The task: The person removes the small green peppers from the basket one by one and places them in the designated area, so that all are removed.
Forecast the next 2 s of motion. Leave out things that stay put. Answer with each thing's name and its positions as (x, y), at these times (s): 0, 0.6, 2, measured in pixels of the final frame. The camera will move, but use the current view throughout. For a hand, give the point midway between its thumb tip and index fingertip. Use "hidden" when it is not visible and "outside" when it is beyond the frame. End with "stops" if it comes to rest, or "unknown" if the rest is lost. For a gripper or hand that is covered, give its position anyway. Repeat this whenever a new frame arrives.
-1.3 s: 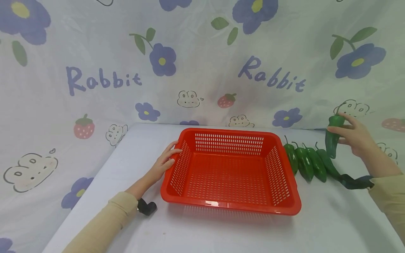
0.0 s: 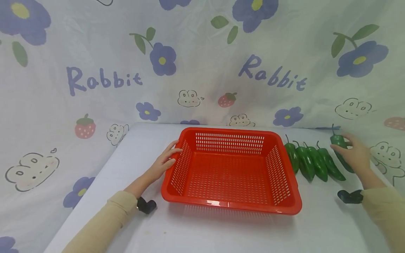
right hand: (335, 139) (335, 147) (334, 152)

